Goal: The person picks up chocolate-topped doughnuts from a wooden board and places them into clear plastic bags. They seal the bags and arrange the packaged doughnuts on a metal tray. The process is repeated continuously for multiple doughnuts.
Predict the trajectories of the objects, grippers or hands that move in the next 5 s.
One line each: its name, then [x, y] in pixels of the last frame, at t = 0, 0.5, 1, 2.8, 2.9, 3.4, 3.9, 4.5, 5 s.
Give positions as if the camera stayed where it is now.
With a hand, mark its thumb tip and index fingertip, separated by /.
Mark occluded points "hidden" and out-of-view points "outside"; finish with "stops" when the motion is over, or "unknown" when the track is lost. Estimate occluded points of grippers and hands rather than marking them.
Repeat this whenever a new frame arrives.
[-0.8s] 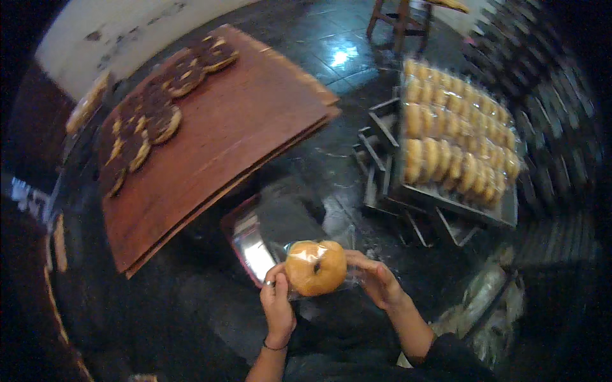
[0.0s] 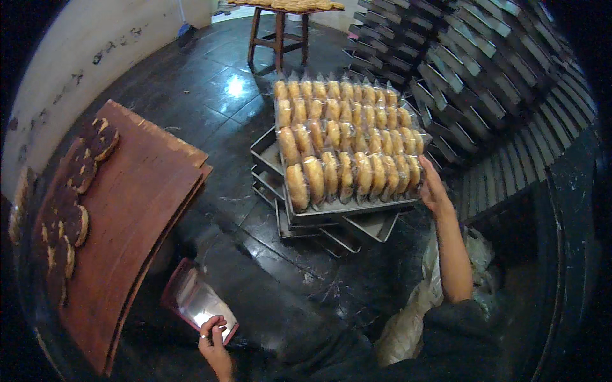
clear plastic bag: hidden hidden hidden hidden hidden [205, 311] [216, 308] [194, 364] outside
left hand: [213, 326]/[216, 318] [251, 318]/[258, 319] [245, 311]/[245, 308] [182, 325]/[182, 322] [188, 327]/[186, 325] [190, 294]/[185, 290] [196, 288]/[189, 285] [155, 366]/[159, 333] outside
right hand: [422, 158]/[415, 153] [264, 261]/[255, 245] [223, 299]/[209, 282] [217, 288]/[214, 293] [206, 293]/[206, 295] [216, 297]/[219, 294] [217, 296]/[216, 297] [236, 373]/[208, 379] outside

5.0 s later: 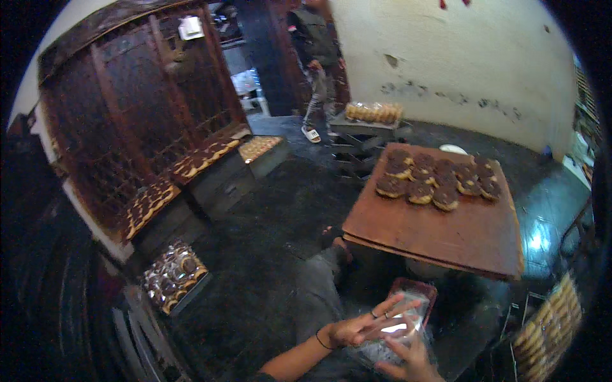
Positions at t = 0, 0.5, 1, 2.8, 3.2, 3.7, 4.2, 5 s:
chocolate-topped doughnut: [446, 199] [446, 199] [440, 201] [392, 275] [429, 308] [428, 343] [433, 328] hidden
clear plastic bag: [392, 334] [332, 291] [360, 287] [384, 292] [428, 303] [430, 331] [431, 329] hidden
left hand: [354, 340]/[400, 292] [294, 286]/[311, 265] [334, 279]/[360, 277] [363, 263]/[398, 267] [405, 296]/[413, 291] [424, 319]/[425, 312] [406, 321]/[402, 322] [452, 327]/[457, 328]
right hand: [378, 364]/[384, 336] [410, 360]/[397, 343] [435, 211]/[461, 191] [418, 323]/[421, 313] [447, 304]/[447, 301] [454, 331]/[454, 327] [446, 349]/[442, 356] unknown

